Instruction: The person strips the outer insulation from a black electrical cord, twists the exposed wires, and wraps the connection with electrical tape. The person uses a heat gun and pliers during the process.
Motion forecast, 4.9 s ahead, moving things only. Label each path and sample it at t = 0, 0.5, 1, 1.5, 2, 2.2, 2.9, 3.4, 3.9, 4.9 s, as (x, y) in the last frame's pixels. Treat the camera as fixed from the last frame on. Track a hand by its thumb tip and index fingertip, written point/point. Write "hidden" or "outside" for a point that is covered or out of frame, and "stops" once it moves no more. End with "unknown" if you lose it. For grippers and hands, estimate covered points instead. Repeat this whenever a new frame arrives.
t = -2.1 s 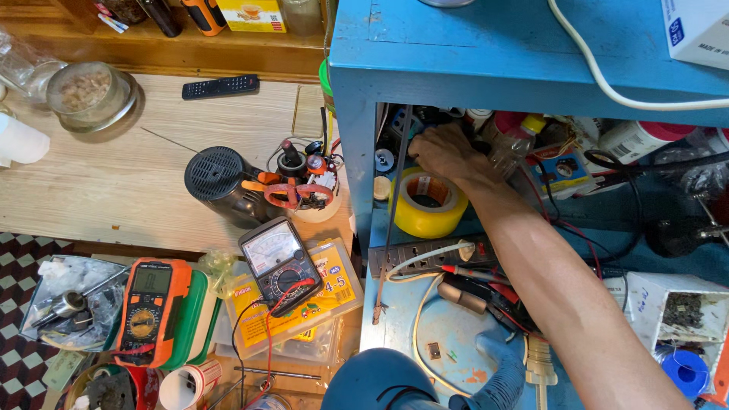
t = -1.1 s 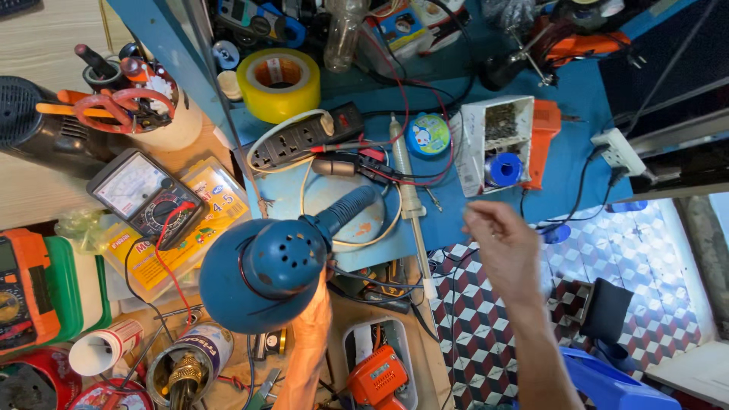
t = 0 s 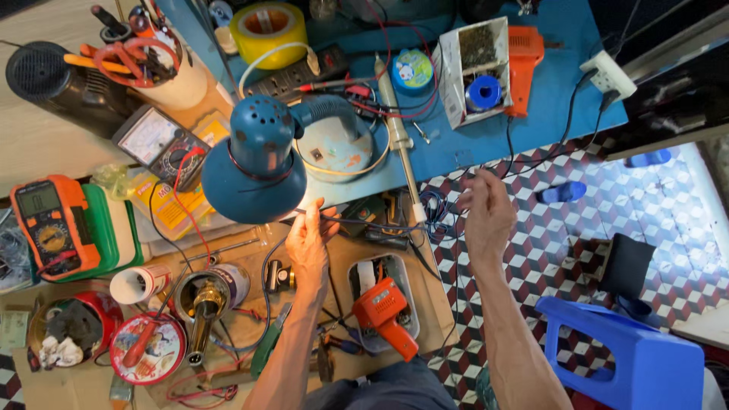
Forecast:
dark blue-black electrical cord: (382, 225) (374, 273) (365, 292) (368, 296) (387, 305) (379, 279) (409, 311) (442, 357) (520, 276) (584, 264)
left hand: (311, 209)/(323, 202) (314, 281)/(328, 267) (324, 286)/(337, 276) (325, 297)/(340, 283) (325, 297)/(341, 288) (319, 281)/(335, 273) (387, 308)/(395, 293) (395, 376)/(413, 367) (402, 337)/(402, 316) (453, 249)/(466, 246)
right hand: (479, 186)/(477, 176) (447, 264)/(448, 253) (415, 285)/(412, 277) (417, 279)/(416, 256) (439, 256)/(433, 256) (458, 282)/(452, 274) (445, 339)/(460, 313) (493, 319)/(490, 319) (583, 300)/(548, 307) (626, 338)/(578, 357)

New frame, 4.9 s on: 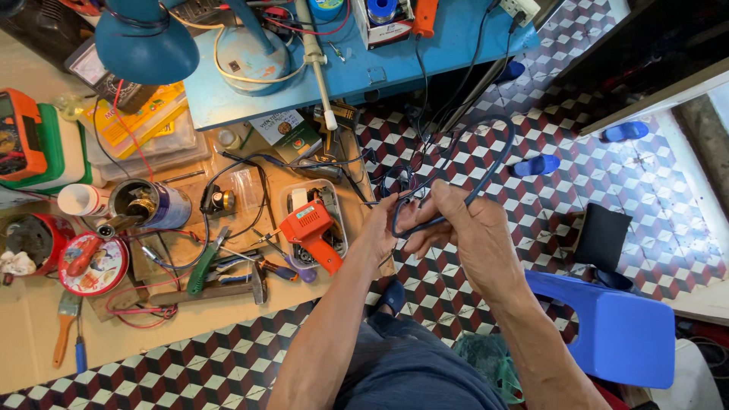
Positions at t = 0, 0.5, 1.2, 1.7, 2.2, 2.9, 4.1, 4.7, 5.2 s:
dark blue-black electrical cord: (484, 180) (403, 133) (271, 175) (308, 228) (293, 241) (337, 274) (316, 296) (319, 239) (410, 189)
silver metal plug sleeve: hidden hidden hidden (291, 238) (262, 239) (291, 246) hidden hidden (355, 94)
left hand: (394, 196)/(408, 196) (356, 214)/(366, 222) (301, 223)/(319, 230) (293, 230)/(308, 236) (270, 241)/(286, 235) (271, 240)/(288, 229) (233, 229)/(258, 215) (267, 157)/(289, 151) (358, 97)/(349, 85)
right hand: (447, 187)/(419, 222) (342, 144)/(329, 176) (284, 219)/(284, 209) (307, 259)/(301, 239) (296, 266)/(300, 259) (374, 309)/(381, 300) (365, 328)/(377, 330) (342, 268)/(340, 264) (435, 229)/(423, 236)

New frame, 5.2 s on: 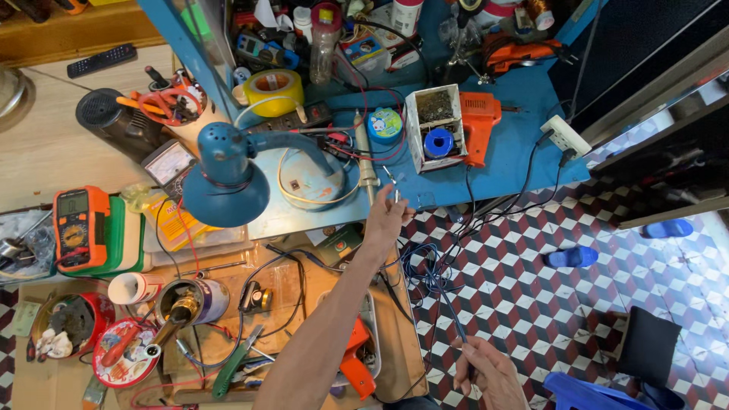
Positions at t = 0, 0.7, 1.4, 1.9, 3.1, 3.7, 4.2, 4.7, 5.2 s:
dark blue-black electrical cord: (444, 294) (452, 287) (417, 304) (314, 313) (308, 349) (295, 329) (349, 306) (340, 291) (359, 313)
silver metal plug sleeve: (396, 195) (405, 181) (394, 171) stops
left hand: (400, 200)/(391, 185) (408, 188)/(397, 191) (435, 348)/(451, 338) outside/(284, 385) (263, 321)/(290, 323) (281, 274)/(296, 277) (285, 271)/(295, 275) (318, 325)/(311, 306) (231, 267)/(247, 262)
right hand: (469, 344)/(455, 346) (478, 322)/(462, 328) (432, 338)/(423, 346) (328, 332)/(336, 332) (313, 254)/(313, 252) (285, 297)/(290, 289) (411, 335)/(414, 331) (367, 312)/(367, 307) (477, 359)/(473, 357)

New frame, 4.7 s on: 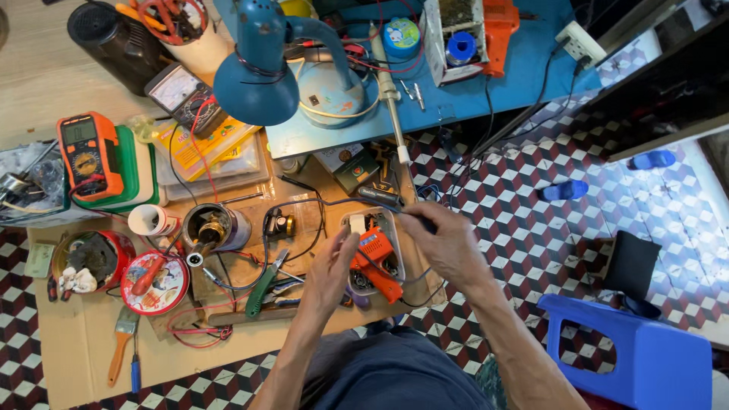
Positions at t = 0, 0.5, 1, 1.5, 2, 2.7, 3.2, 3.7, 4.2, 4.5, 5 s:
dark blue-black electrical cord: (376, 205) (390, 231) (468, 231) (454, 277) (469, 284) (443, 242) (443, 233) (435, 222) (436, 243) (389, 239) (399, 231)
left hand: (354, 243)/(342, 233) (265, 197)/(279, 194) (465, 264)/(478, 260) (319, 218)/(338, 215) (413, 243)/(430, 245) (339, 160)/(358, 164) (391, 175)/(421, 188) (446, 238)/(457, 249) (435, 264)/(451, 272) (348, 152)/(366, 158) (366, 146)/(382, 153)
right hand: (403, 221)/(401, 219) (501, 261)/(496, 263) (472, 288)/(464, 290) (573, 319)/(559, 324) (517, 317)/(514, 334) (523, 287)/(516, 308) (489, 274)/(478, 286) (475, 271)/(462, 290) (443, 287)/(433, 304) (430, 306)/(416, 316) (432, 300)/(419, 310)

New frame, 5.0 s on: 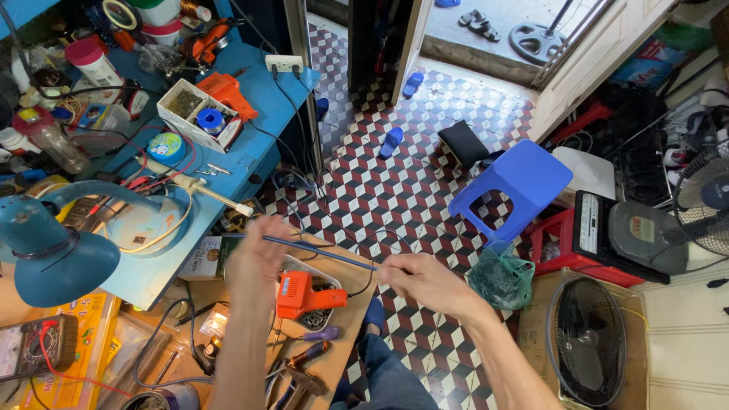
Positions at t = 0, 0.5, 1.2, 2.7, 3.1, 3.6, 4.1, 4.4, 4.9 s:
dark blue-black electrical cord: (325, 253) (352, 230) (351, 209) (340, 187) (360, 172) (326, 199) (363, 206) (381, 217) (342, 226)
left hand: (248, 224)/(267, 218) (294, 207)/(316, 208) (263, 214)/(297, 211) (247, 169)/(270, 157) (271, 196)/(309, 188) (174, 186)/(198, 169) (370, 208)/(338, 191) (367, 223)/(371, 224) (237, 250)/(248, 252)
right hand: (384, 270)/(385, 286) (395, 242)/(392, 258) (403, 232)/(402, 250) (406, 210)/(403, 230) (423, 188)/(422, 207) (443, 196)/(438, 215) (394, 208)/(395, 226) (404, 217)/(405, 234) (446, 199)/(449, 216)

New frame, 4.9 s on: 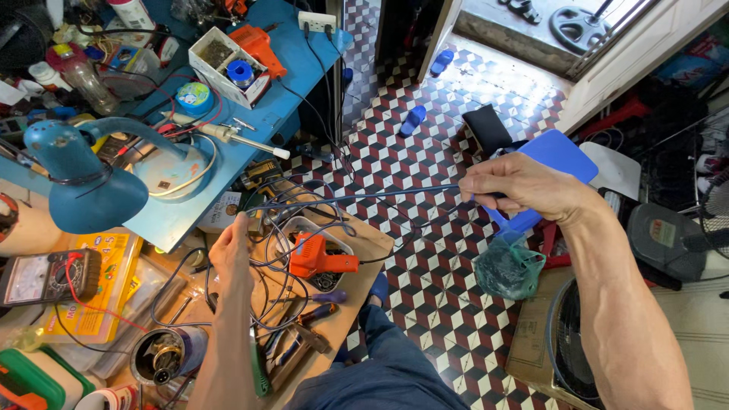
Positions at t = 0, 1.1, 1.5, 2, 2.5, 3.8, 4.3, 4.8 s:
dark blue-black electrical cord: (353, 198) (367, 199) (332, 246) (366, 197) (409, 207) (297, 284) (376, 240) (341, 277)
left hand: (243, 216)/(253, 219) (316, 223)/(320, 216) (247, 299)/(258, 300) (276, 279)/(283, 283) (435, 242)/(398, 203) (381, 317)/(349, 291) (313, 292)/(307, 280) (333, 292)/(274, 259)
right hand: (466, 178)/(467, 195) (415, 183)/(425, 202) (413, 205)/(423, 217) (467, 143)/(470, 159) (428, 187)/(441, 207) (361, 290)/(378, 284) (446, 194)/(453, 194) (348, 243)/(370, 242)

